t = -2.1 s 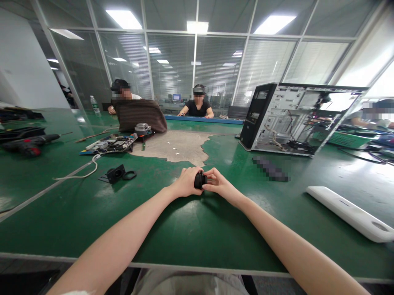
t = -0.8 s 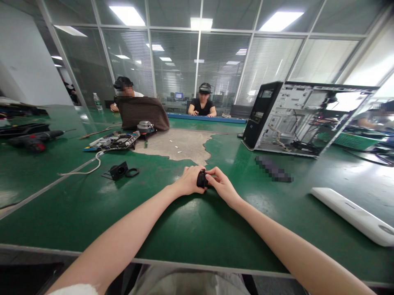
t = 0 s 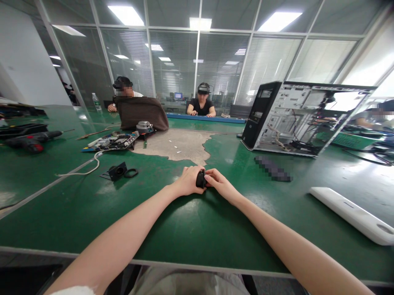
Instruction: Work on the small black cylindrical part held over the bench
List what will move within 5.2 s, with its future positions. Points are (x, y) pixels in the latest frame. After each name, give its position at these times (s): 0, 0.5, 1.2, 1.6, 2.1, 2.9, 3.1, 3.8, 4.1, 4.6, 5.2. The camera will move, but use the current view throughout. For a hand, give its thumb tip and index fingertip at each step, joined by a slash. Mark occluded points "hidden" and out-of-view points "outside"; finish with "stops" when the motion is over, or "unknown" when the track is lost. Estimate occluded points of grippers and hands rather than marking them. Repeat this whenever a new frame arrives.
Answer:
right hand: (206, 176)/(206, 176) (206, 177)/(206, 174) (206, 180)/(207, 175) (206, 179)/(206, 174) (206, 179)/(208, 175) (206, 180)/(206, 175) (206, 183)/(208, 176) (206, 181)/(208, 176) (206, 185)/(207, 175) stops

